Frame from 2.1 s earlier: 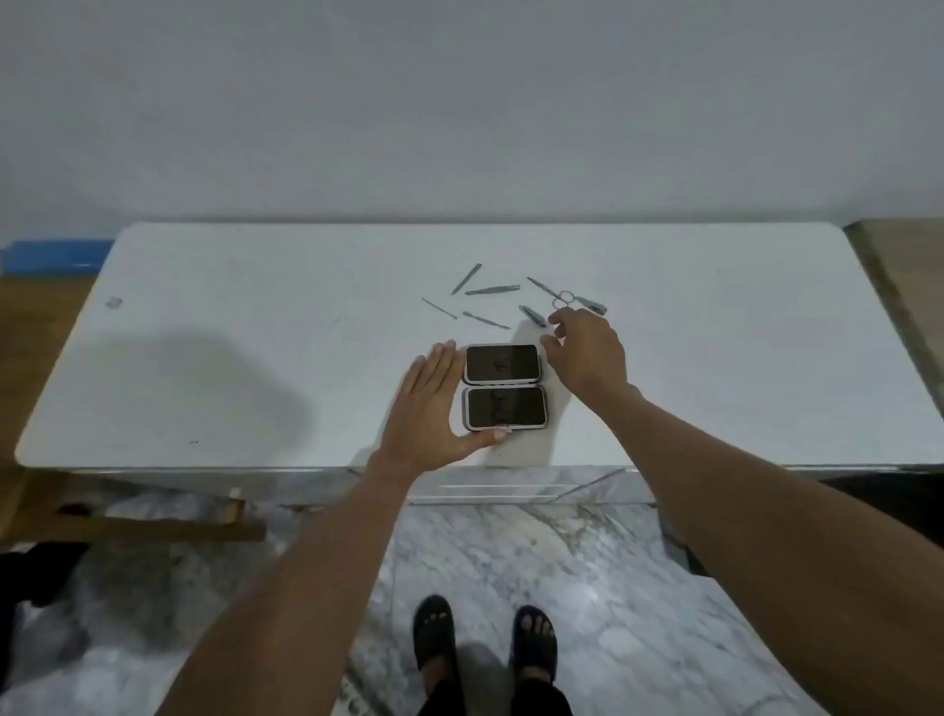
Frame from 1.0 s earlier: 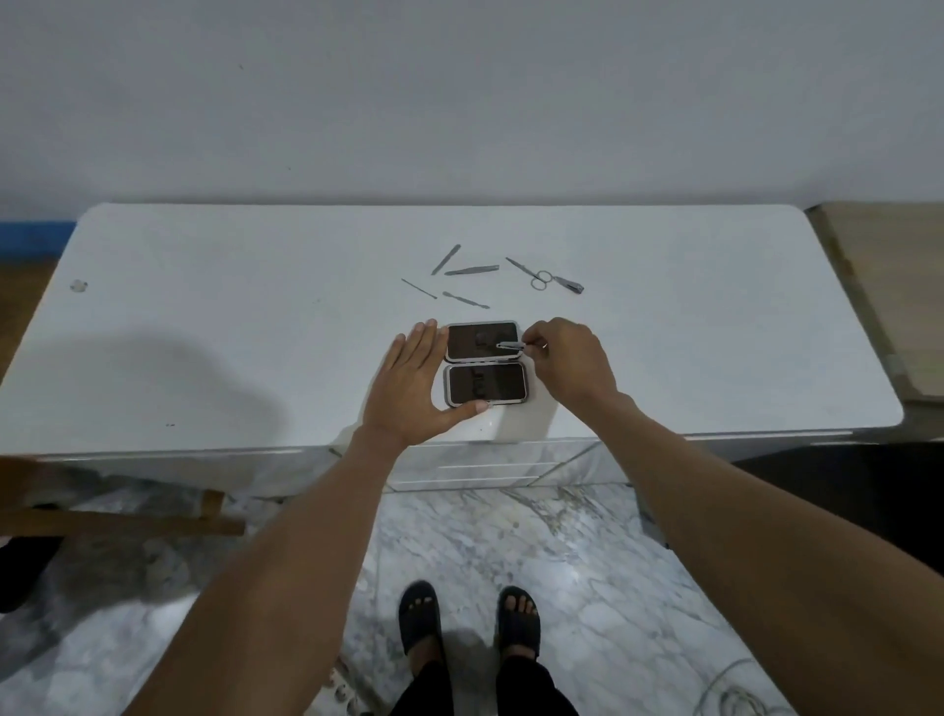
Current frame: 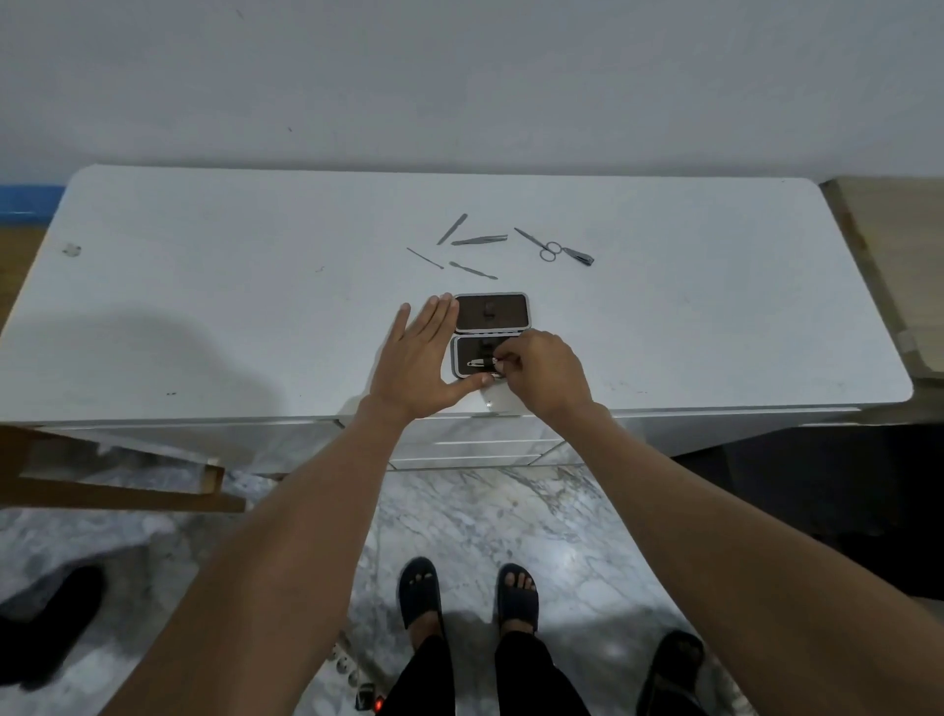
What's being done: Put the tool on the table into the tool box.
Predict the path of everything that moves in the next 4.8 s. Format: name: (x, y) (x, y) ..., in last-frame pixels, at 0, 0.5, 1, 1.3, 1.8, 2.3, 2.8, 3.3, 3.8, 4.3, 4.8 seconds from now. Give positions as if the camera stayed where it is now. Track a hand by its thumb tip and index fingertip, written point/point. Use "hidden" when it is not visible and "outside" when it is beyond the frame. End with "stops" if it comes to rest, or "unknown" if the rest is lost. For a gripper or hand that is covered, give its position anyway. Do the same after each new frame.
small scissors: (541, 245) (541, 245) (539, 241) (537, 247) (529, 311) (526, 347) (495, 351) stops
slanted silver nail clipper: (578, 255) (578, 255) (578, 255) (578, 255) (578, 255) (578, 255) (578, 255) (578, 255) (575, 252) (569, 256) (525, 300)
right hand: (507, 360)/(496, 360) (555, 270)/(552, 269) (560, 248)/(555, 249) (561, 259)/(561, 254) (558, 308)/(552, 311) (558, 340)/(549, 338) (521, 340)/(520, 338) (537, 313)/(531, 316) (585, 249)/(588, 251) (583, 261)/(578, 259) (536, 303)/(535, 299)

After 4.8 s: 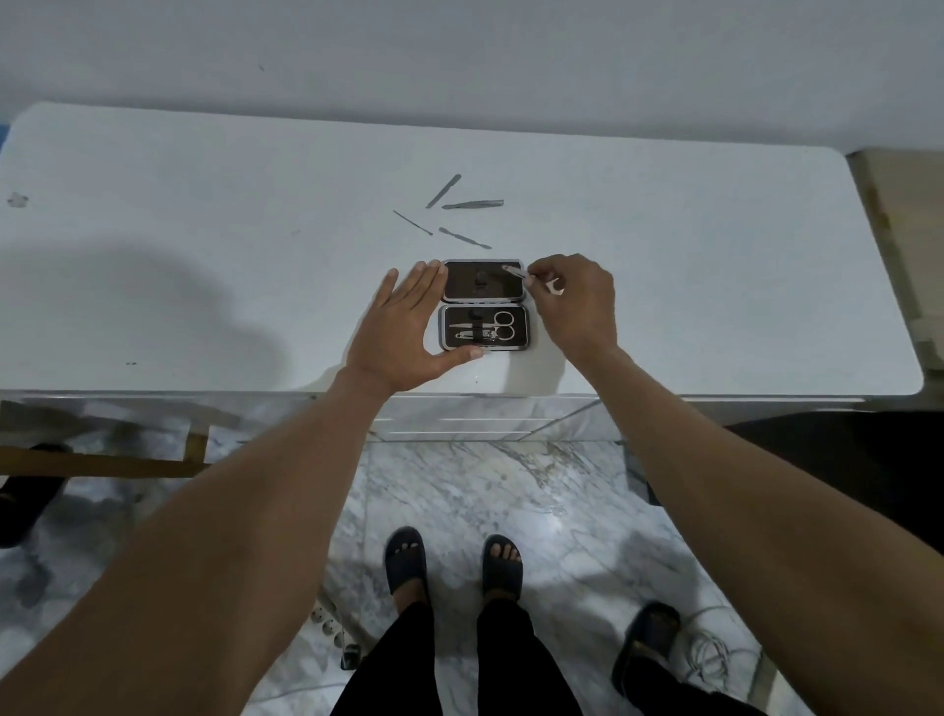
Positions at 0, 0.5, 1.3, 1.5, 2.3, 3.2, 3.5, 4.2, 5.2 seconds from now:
slanted silver nail clipper: (519, 273) (501, 313) (477, 310) stops
flat metal nail file: (444, 190) (444, 190) (444, 190) (444, 190) (444, 190) (438, 201) (435, 201) hidden (508, 287)
right hand: (531, 277)/(531, 273) (516, 311)/(508, 303) (492, 308)/(488, 301) (501, 287)/(498, 280) (470, 187)/(466, 181) (452, 185)/(440, 191) (435, 197)/(427, 201) (442, 166)/(432, 165) (539, 280)/(543, 282)

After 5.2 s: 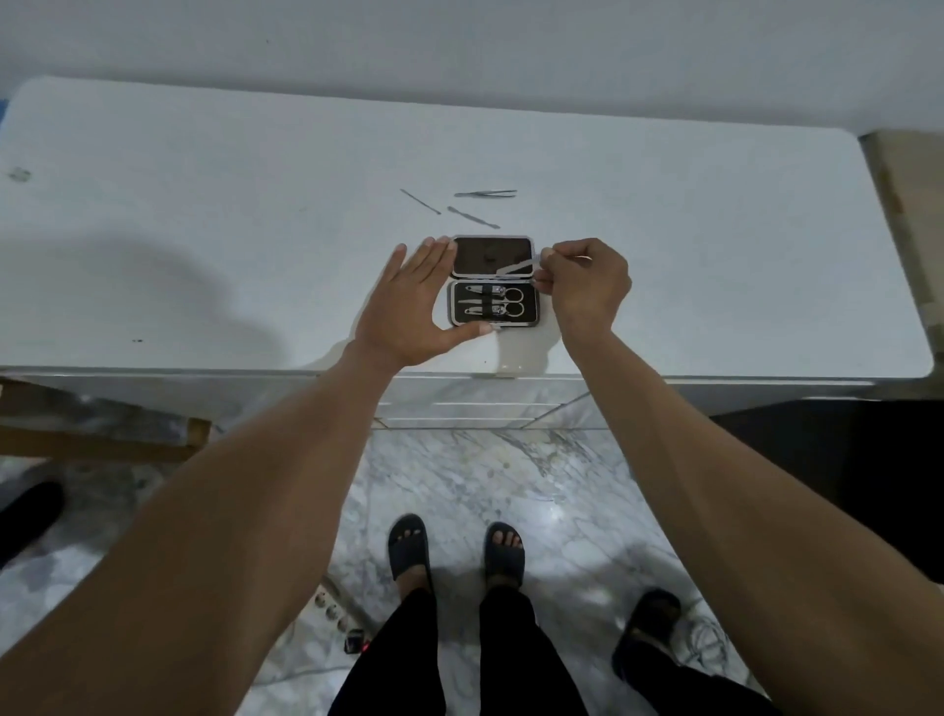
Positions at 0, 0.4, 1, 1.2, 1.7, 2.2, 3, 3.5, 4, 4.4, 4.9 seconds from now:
flat metal nail file: (519, 266) (518, 267) (523, 268) (520, 267) (509, 267) (513, 266) (491, 266) stops
metal tweezers: (485, 193) (485, 193) (485, 193) (485, 193) (485, 193) (485, 193) (485, 193) (485, 193) (488, 192) (484, 192) (519, 243)
right hand: (551, 258)/(554, 260) (552, 269)/(556, 268) (552, 268)/(555, 269) (547, 267)/(550, 268) (526, 264)/(526, 261) (537, 267)/(526, 264) (524, 259)/(507, 260) (512, 228)/(507, 226) (503, 192)/(496, 181) (504, 193)/(497, 193) (538, 245)/(534, 242)

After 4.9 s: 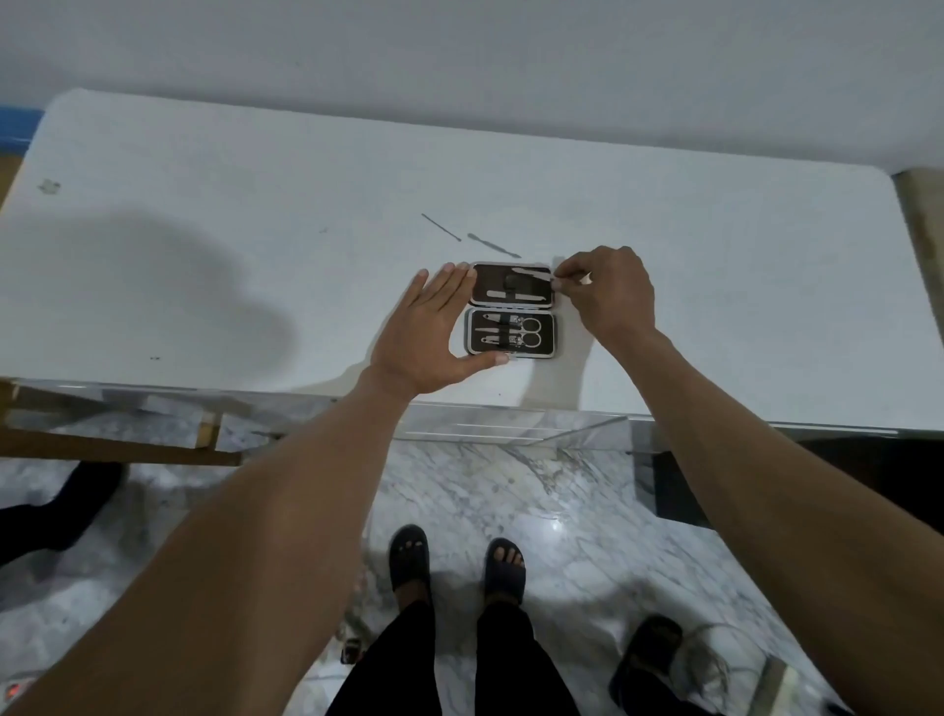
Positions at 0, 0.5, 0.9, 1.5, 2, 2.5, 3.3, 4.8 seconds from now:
metal tweezers: (540, 275) (538, 287) (514, 285) stops
thin metal ear pick: (441, 227) (441, 227) (441, 227) (441, 227) (442, 225) (441, 227) (533, 253) (510, 276)
right hand: (559, 277)/(555, 274) (563, 288)/(553, 284) (531, 285)/(529, 281) (511, 263)/(510, 258) (458, 228)/(459, 224) (470, 229)/(470, 229) (561, 256)/(550, 255) (541, 272)/(521, 271)

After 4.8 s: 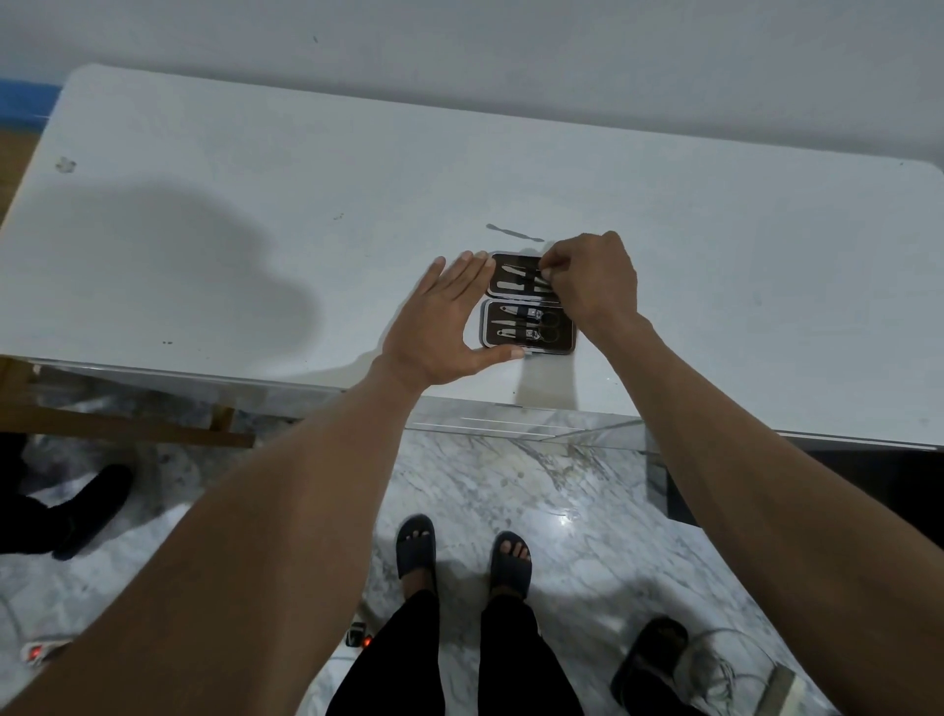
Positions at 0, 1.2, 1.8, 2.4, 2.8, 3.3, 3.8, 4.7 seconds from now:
metal cuticle pusher: (515, 233) (512, 235) (513, 237) (545, 232) (571, 268) (540, 264) (526, 261) (530, 259)
right hand: (561, 267)/(540, 265) (552, 240)/(542, 237) (547, 237)/(539, 238) (583, 231)/(572, 231) (612, 264)/(598, 265) (579, 263)/(565, 262) (565, 259)/(547, 257) (581, 255)/(573, 248)

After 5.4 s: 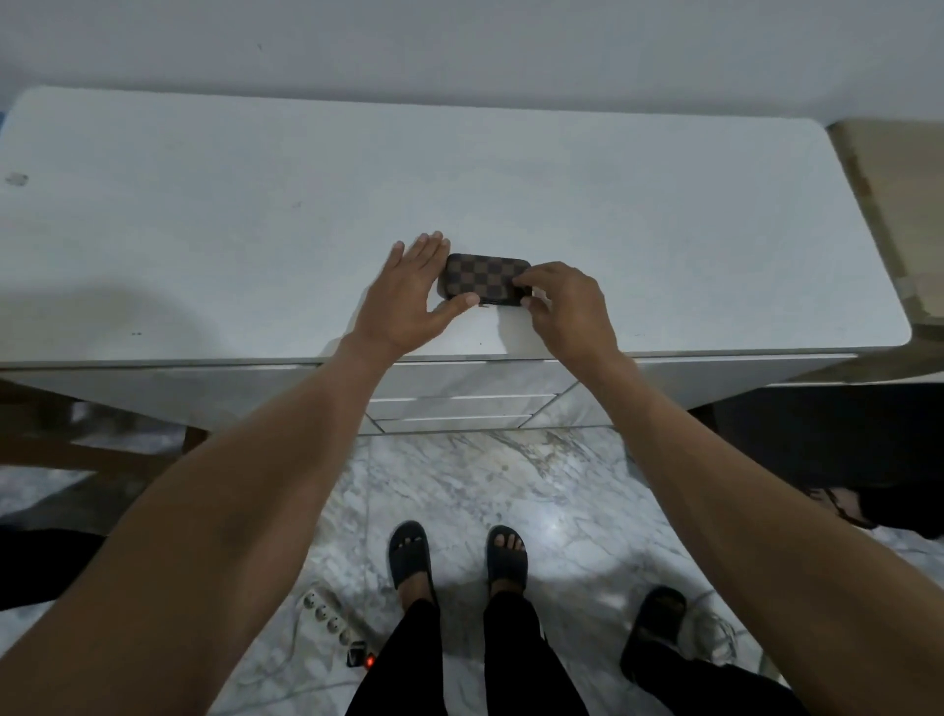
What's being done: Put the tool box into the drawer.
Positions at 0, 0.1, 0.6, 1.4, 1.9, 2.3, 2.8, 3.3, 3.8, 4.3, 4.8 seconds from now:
checkered manicure tool case: (487, 279) (489, 279) (483, 281) (488, 281) (488, 281) (488, 281) (488, 281) (488, 281) (485, 280) (480, 282) (466, 369)
white drawer: (466, 379) (466, 379) (466, 379) (463, 380) (461, 378) (465, 404) (466, 449) stops
left hand: (476, 295)/(441, 240) (468, 283)/(439, 239) (459, 289)/(451, 260) (398, 422)/(381, 382) (387, 414)/(364, 368) (391, 443)/(363, 393) (386, 537)/(362, 484) (375, 490)/(353, 446) (382, 305)/(332, 256) (383, 303)/(331, 254) (380, 319)/(328, 270)
right hand: (529, 300)/(519, 281) (517, 290)/(520, 267) (501, 292)/(507, 263) (514, 408)/(530, 366) (517, 414)/(546, 362) (520, 439)/(550, 386) (534, 531)/(559, 476) (530, 475)/(552, 448) (474, 300)/(498, 252) (461, 306)/(481, 263) (447, 404)/(468, 348)

